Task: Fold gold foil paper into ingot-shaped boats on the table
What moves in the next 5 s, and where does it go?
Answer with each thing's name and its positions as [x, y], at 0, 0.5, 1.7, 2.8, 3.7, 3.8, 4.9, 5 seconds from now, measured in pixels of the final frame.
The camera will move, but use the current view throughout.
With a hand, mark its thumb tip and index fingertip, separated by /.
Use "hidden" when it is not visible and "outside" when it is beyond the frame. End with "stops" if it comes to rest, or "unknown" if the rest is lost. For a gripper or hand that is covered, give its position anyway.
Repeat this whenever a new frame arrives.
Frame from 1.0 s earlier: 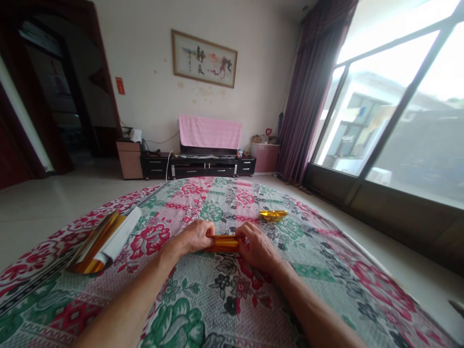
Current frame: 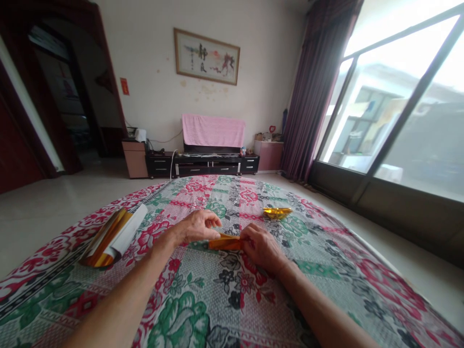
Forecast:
left hand: [218, 237]/[220, 229] [216, 233]/[221, 233] [216, 240]/[222, 239] [219, 236]/[230, 222] [218, 235]/[228, 222] [217, 235]/[227, 224] [216, 235]/[219, 233] [216, 235]/[220, 233]
right hand: [248, 242]/[243, 241] [247, 237]/[240, 228] [226, 257]/[215, 250] [247, 231]/[241, 222] [250, 237]/[242, 222] [250, 237]/[242, 222] [251, 241]/[243, 239] [250, 241]/[243, 239]

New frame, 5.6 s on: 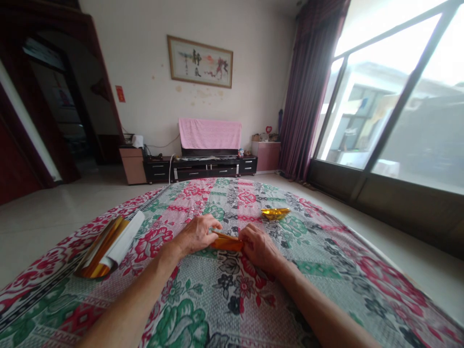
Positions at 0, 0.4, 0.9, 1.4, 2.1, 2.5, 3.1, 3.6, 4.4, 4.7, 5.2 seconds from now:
gold foil sheet with white backing: [227, 243] [228, 244] [228, 244] [229, 245] [225, 225] [227, 226] [226, 226] [230, 219] [230, 223] stops
left hand: [214, 235]/[220, 232] [214, 238]/[219, 237] [210, 243]/[214, 243] [210, 240]/[214, 241] [214, 224]/[211, 207] [214, 225]/[216, 217] [213, 227]/[216, 223] [214, 230]/[218, 220] [217, 221]/[219, 222] [218, 221]/[220, 219] [218, 221]/[216, 208]
right hand: [248, 244]/[241, 242] [249, 244]/[241, 243] [250, 245]/[242, 245] [249, 243]/[243, 242] [245, 229]/[245, 213] [245, 239]/[240, 217] [239, 236]/[238, 232] [246, 225]/[242, 225] [246, 228]/[244, 230] stops

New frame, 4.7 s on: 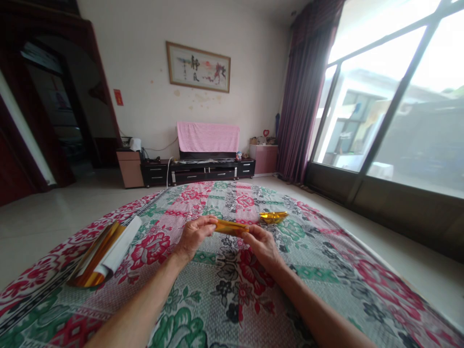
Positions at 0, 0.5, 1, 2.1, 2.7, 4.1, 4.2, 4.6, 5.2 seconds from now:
gold foil sheet with white backing: [231, 228] [228, 228] [228, 229] [229, 228] [231, 230] [229, 237] [229, 238] stops
left hand: [216, 226]/[219, 223] [216, 225]/[215, 212] [216, 225]/[214, 212] [217, 224]/[215, 212] [218, 226]/[217, 213] [216, 234]/[218, 221] stops
right hand: [243, 232]/[242, 236] [243, 232]/[241, 234] [242, 232]/[241, 233] [244, 230]/[242, 224] [244, 230]/[244, 229] stops

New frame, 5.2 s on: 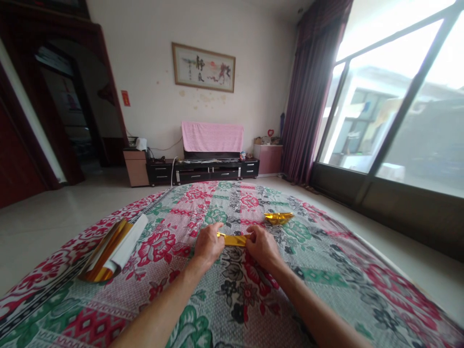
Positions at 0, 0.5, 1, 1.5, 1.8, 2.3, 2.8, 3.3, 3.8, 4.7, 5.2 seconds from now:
left hand: [219, 236]/[222, 224] [218, 236]/[221, 224] [219, 236]/[221, 224] [219, 237]/[221, 230] [220, 237]/[222, 238] [223, 235]/[224, 243] [222, 237]/[227, 241] [229, 239]/[227, 240] [223, 240]/[226, 239] [216, 240]/[225, 244] [216, 239]/[225, 244]
right hand: [251, 240]/[248, 232] [251, 240]/[246, 235] [250, 239]/[244, 243] [245, 239]/[245, 242] [245, 239]/[246, 243] [238, 241]/[238, 244] [241, 238]/[238, 242] [240, 239]/[238, 240] [243, 241]/[238, 242] [252, 242]/[239, 245] [249, 240]/[239, 244]

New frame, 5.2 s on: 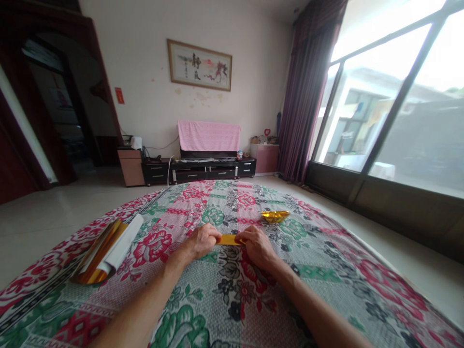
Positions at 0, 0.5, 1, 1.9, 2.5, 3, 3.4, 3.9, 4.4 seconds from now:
gold foil sheet with white backing: [228, 240] [229, 237] [229, 240] [227, 238] [227, 239] [228, 245] [232, 234] [241, 231] [241, 237]
left hand: [213, 238]/[222, 243] [226, 239]/[222, 238] [217, 240]/[222, 238] [206, 229]/[213, 222] [214, 240]/[217, 232] [219, 243]/[221, 238] [220, 233]/[218, 233] [228, 240]/[228, 239] [228, 231]/[230, 239]
right hand: [246, 238]/[236, 243] [236, 241]/[237, 238] [246, 239]/[237, 242] [246, 236]/[242, 232] [244, 234]/[241, 247] [242, 241]/[238, 246] [243, 230]/[252, 214] [242, 231]/[239, 225] [244, 236]/[240, 233]

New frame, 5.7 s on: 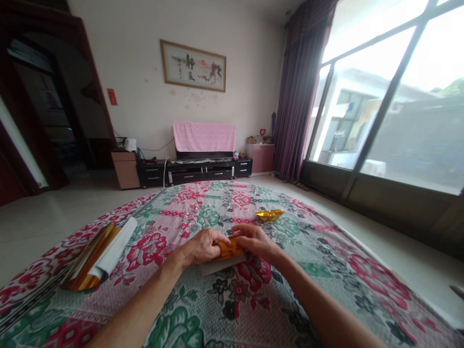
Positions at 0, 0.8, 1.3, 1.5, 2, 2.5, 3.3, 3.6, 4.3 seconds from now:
left hand: [217, 249]/[233, 248] [215, 243]/[222, 241] [216, 243]/[223, 240] [218, 241]/[223, 241] [213, 242]/[220, 243] [212, 245]/[221, 247] [209, 248]/[217, 249] [209, 248]/[217, 251] [210, 247]/[221, 249]
right hand: [237, 239]/[230, 230] [241, 238]/[234, 235] [241, 240]/[235, 241] [240, 239]/[236, 242] [242, 242]/[237, 242] [245, 245]/[239, 246] [246, 249]/[239, 251] stops

